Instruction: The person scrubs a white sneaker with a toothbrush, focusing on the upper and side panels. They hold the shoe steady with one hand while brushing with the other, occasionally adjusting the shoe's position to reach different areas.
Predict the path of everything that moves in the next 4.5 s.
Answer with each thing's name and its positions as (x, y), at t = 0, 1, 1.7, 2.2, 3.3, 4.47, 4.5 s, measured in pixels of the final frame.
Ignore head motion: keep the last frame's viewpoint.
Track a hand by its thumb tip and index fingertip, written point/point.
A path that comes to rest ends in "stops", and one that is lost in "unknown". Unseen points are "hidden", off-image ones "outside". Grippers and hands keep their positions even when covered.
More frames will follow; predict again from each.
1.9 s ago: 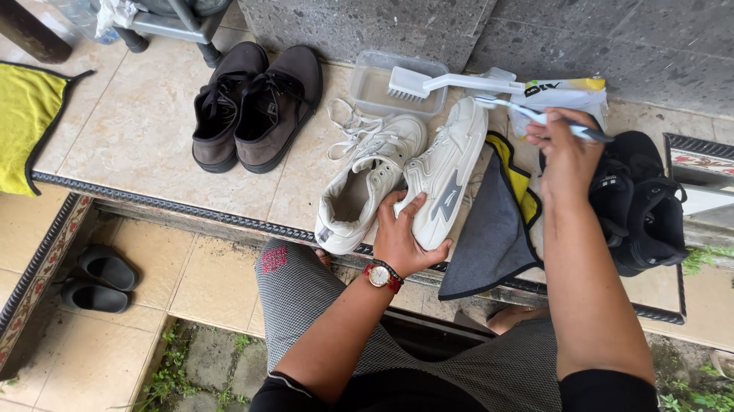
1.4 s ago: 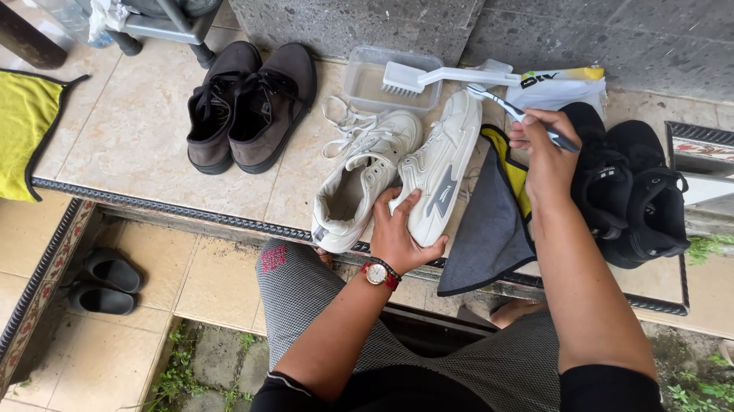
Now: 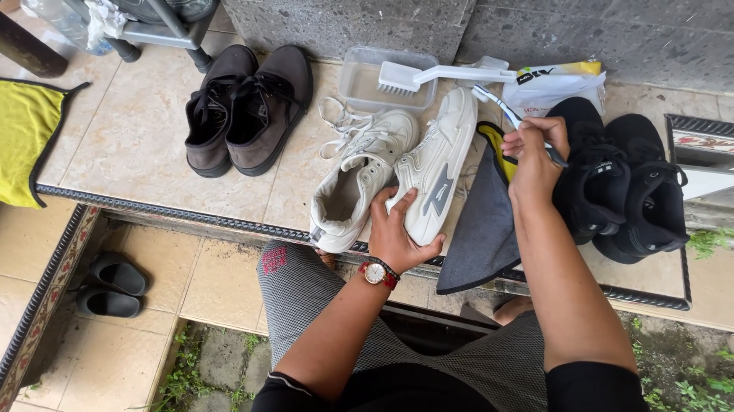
blue and white toothbrush: (518, 124) (506, 132) (512, 123) (510, 101) (520, 117) (518, 147) (515, 146)
right hand: (527, 125)/(528, 121) (510, 137)/(513, 130) (516, 123)/(517, 118) (511, 101)/(509, 95) (523, 120)/(523, 110) (518, 147)/(523, 139) (519, 147)/(523, 139)

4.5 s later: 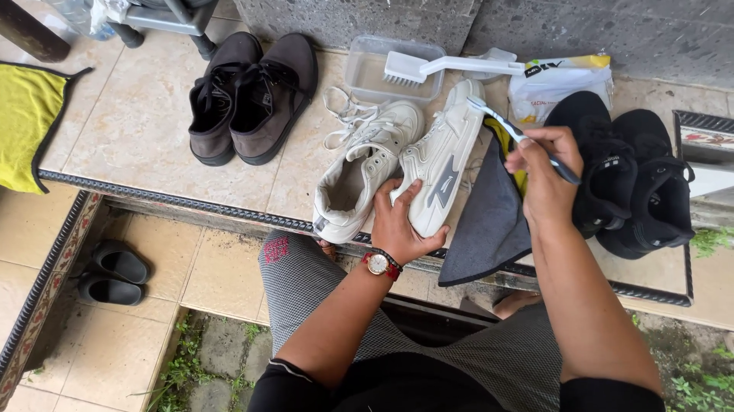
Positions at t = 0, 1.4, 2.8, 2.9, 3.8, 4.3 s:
blue and white toothbrush: (522, 138) (484, 186) (541, 33) (495, 51) (490, 56) (497, 53)
grey and yellow cloth: (487, 215) (487, 215) (484, 192) (479, 194) stops
right hand: (525, 140)/(530, 131) (502, 213)/(496, 189) (512, 66)/(510, 75) (486, 72)/(486, 81) (468, 80)/(465, 76) (474, 80)/(470, 76)

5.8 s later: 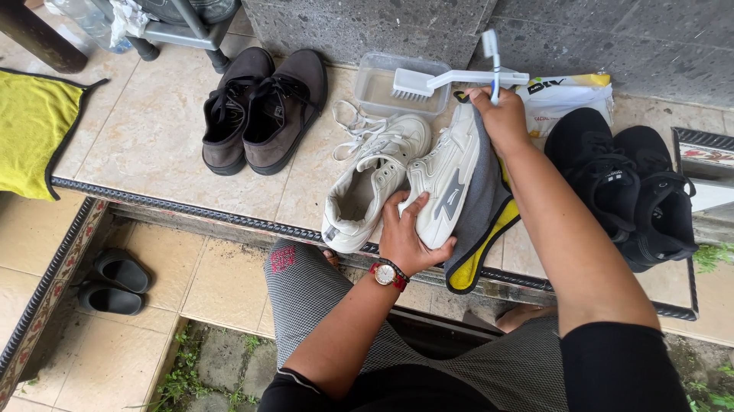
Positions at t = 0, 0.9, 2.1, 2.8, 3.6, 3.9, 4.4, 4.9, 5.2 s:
blue and white toothbrush: (495, 71) (502, 69) (489, 77) (481, 84) (494, 87) (480, 105) (482, 109) (496, 102) (484, 120)
right hand: (474, 91)/(468, 91) (466, 100)/(459, 97) (463, 99)/(464, 92) (463, 99)/(462, 94) (472, 96)/(465, 94) (469, 109)/(467, 101) (470, 111)/(468, 104) (475, 105)/(466, 104) (473, 119)/(466, 106)

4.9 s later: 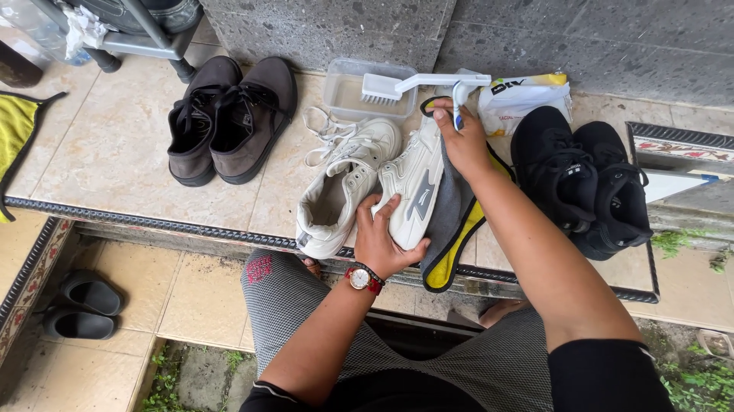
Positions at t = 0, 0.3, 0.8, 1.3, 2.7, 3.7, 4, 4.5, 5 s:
blue and white toothbrush: (459, 105) (449, 122) (453, 143) (466, 154) (573, 158) (461, 214) (450, 223) (461, 226) (462, 236)
grey and yellow cloth: (455, 206) (455, 204) (455, 206) (456, 206) (482, 213) (476, 208) stops
right hand: (439, 109)/(431, 108) (438, 123)/(431, 110) (434, 136)/(437, 110) (436, 140)/(427, 127) (522, 169)/(519, 170) (476, 218)/(462, 207) (467, 231)/(455, 219) (476, 230)/(463, 221) (478, 240)/(463, 226)

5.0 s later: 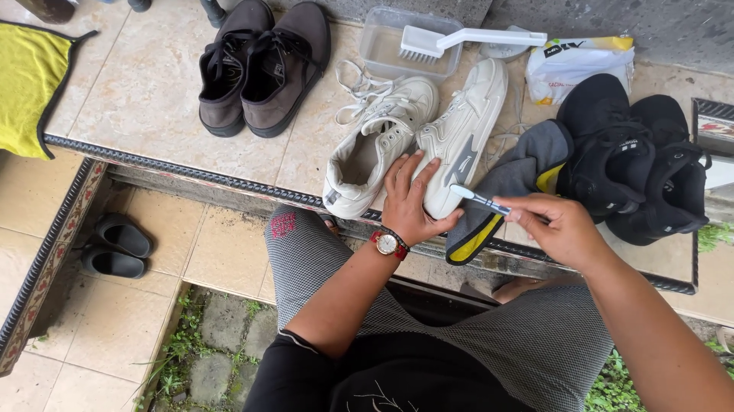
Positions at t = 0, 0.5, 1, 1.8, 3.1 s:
right hand: (512, 213)/(498, 196) (511, 221)/(492, 207) (510, 219)/(494, 205) (505, 222)/(488, 210) (511, 207)/(498, 191)

